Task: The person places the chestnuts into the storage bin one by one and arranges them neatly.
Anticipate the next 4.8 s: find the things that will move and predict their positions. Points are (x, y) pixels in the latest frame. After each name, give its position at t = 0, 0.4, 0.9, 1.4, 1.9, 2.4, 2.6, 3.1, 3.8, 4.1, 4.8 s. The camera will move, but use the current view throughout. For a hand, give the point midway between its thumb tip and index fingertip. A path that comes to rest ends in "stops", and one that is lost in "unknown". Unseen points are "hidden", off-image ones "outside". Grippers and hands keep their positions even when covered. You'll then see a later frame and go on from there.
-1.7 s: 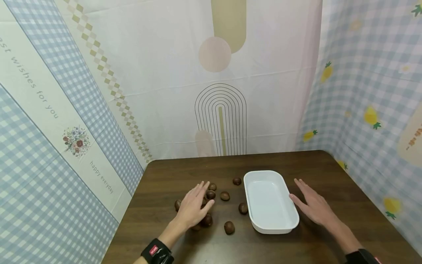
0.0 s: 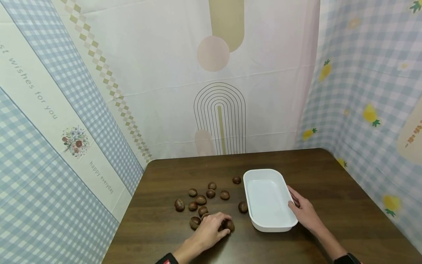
brown chestnut: (229, 226) (231, 209) (249, 197) (270, 203) (282, 212) (286, 218) stops
left hand: (232, 224) (236, 208) (253, 196) (273, 203) (285, 212) (288, 220) (288, 222) (287, 218) (249, 183) (242, 191) (246, 204)

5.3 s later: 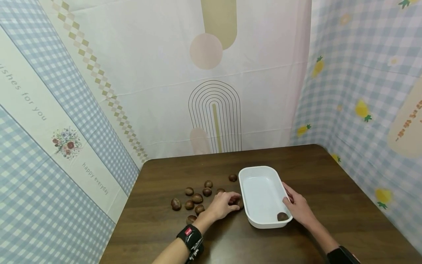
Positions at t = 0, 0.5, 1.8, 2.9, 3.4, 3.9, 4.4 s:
brown chestnut: (239, 204) (235, 199) (258, 187) (278, 205) (280, 208) stops
left hand: (242, 202) (237, 197) (261, 187) (280, 205) (281, 205) (272, 193) (243, 177)

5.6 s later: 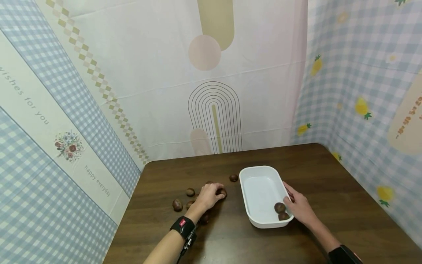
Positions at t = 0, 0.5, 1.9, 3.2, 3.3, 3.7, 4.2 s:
brown chestnut: (223, 193) (223, 193) (238, 177) (272, 192) (273, 194) (276, 197) (277, 198)
left hand: (226, 191) (226, 191) (242, 175) (275, 192) (277, 193) stops

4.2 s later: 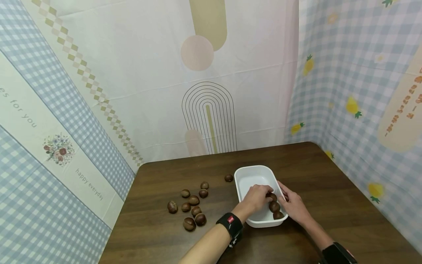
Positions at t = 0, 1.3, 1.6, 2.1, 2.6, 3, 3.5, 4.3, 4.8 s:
dark brown chestnut: (200, 219) (200, 219) (200, 219) (200, 219) (203, 220) (205, 221) (205, 215) (236, 182) (252, 183)
left hand: (274, 194) (218, 189) (209, 201) (205, 214) (207, 218) (208, 220) (210, 213) (241, 181) (257, 182)

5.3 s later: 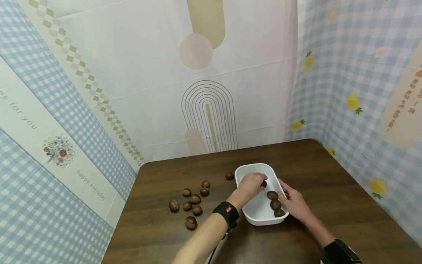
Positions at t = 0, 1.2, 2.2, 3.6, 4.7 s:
left hand: (267, 183) (271, 181) (219, 186) (194, 221) (198, 217)

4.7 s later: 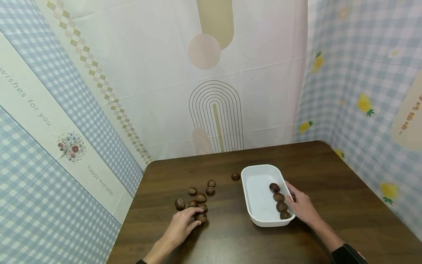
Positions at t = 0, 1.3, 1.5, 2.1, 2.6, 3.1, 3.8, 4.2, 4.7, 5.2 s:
brown chestnut: (201, 219) (249, 177) (255, 176) (266, 177) (269, 181) stops
left hand: (203, 216) (252, 177) (258, 176) (270, 177) (272, 180) (272, 177) (221, 170) (191, 183) (184, 197) (184, 202)

